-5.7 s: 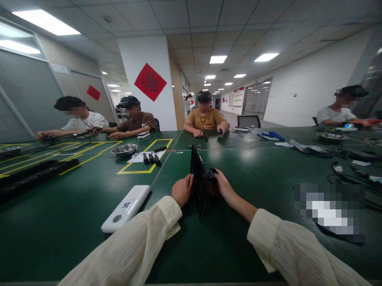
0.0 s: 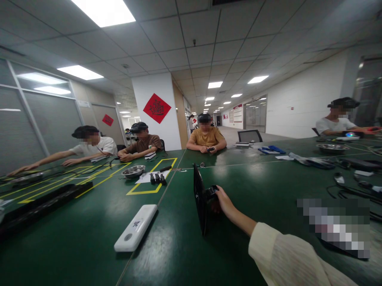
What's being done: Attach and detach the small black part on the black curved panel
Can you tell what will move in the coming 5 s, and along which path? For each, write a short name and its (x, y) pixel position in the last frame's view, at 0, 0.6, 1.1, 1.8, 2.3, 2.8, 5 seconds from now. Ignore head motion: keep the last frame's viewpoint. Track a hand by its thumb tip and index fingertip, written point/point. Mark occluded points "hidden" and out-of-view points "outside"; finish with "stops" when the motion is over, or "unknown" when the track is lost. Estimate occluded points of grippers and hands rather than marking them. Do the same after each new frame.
black curved panel: (200, 199) (200, 198) (201, 197) (203, 198) (202, 198) (201, 198) (201, 208)

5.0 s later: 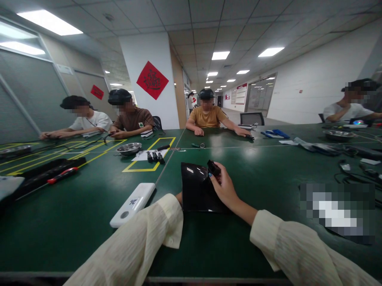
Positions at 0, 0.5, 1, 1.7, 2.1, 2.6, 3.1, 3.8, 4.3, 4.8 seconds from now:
black curved panel: (201, 189) (199, 191) (198, 193) (207, 190) (235, 177) (258, 169) (277, 167) (285, 167) stops
small black mounting part: (213, 168) (209, 171) (200, 175) (208, 172) (234, 163) (259, 156) (277, 155) (286, 154) (286, 153) (278, 144)
right hand: (212, 176)/(214, 164) (210, 179)/(209, 166) (196, 224)/(187, 208) (190, 220)/(184, 210) (215, 188)/(211, 181) (242, 170)/(240, 164) (261, 167)/(261, 164) (270, 157)/(281, 150) (278, 155)/(295, 151) (280, 148)/(283, 141)

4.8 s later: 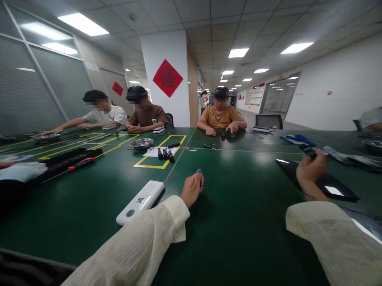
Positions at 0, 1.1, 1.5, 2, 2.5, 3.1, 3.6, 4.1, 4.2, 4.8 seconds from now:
black curved panel: (315, 180) (315, 180) (314, 178) (316, 179) (315, 178) (319, 180) (274, 160) (227, 178) (229, 189) (227, 199)
small black mounting part: (309, 152) (187, 184) stops
left hand: (201, 172)/(202, 185) (205, 183)/(210, 187) (208, 185)/(213, 189) (204, 181)/(210, 177) (206, 178)/(208, 177) (208, 182)/(211, 181) (208, 181)/(210, 181) (203, 178)/(206, 177) stops
right hand: (308, 157)/(313, 148) (250, 164)/(249, 154) (301, 170)/(321, 172) (286, 169)/(313, 164) (287, 171)/(310, 164) (291, 173)/(314, 170) (252, 165)/(265, 155) (210, 183)/(223, 172) (211, 178)/(223, 175) (287, 164)/(285, 161)

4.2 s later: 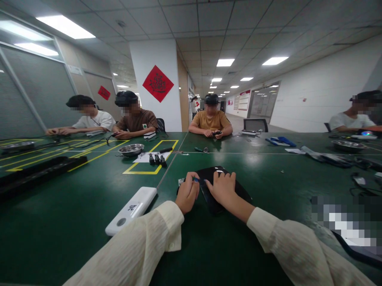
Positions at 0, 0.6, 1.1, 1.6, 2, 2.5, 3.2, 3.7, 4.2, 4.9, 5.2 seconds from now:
black curved panel: (221, 189) (219, 200) stops
small black mounting part: (180, 185) (180, 185) (180, 185) (180, 185) (180, 185) (180, 185) (183, 181) (206, 191) (224, 172) stops
left hand: (197, 181)/(199, 180) (196, 179)/(199, 179) (194, 177)/(197, 187) (195, 177)/(198, 187) (179, 170)/(177, 167) (182, 173)/(179, 170) (189, 181)/(180, 162) (207, 194)/(203, 174) (190, 176)/(192, 169) (196, 179)/(198, 176) (197, 182)/(199, 181)
right hand: (204, 181)/(216, 177) (272, 164)/(270, 161) (279, 172)/(282, 175) (285, 168)/(284, 171) (251, 165)/(248, 164) (235, 172)/(230, 171) (235, 170)/(231, 163) (208, 194)/(199, 178) (220, 174)/(224, 172) (224, 175)/(227, 167) (226, 178)/(224, 168)

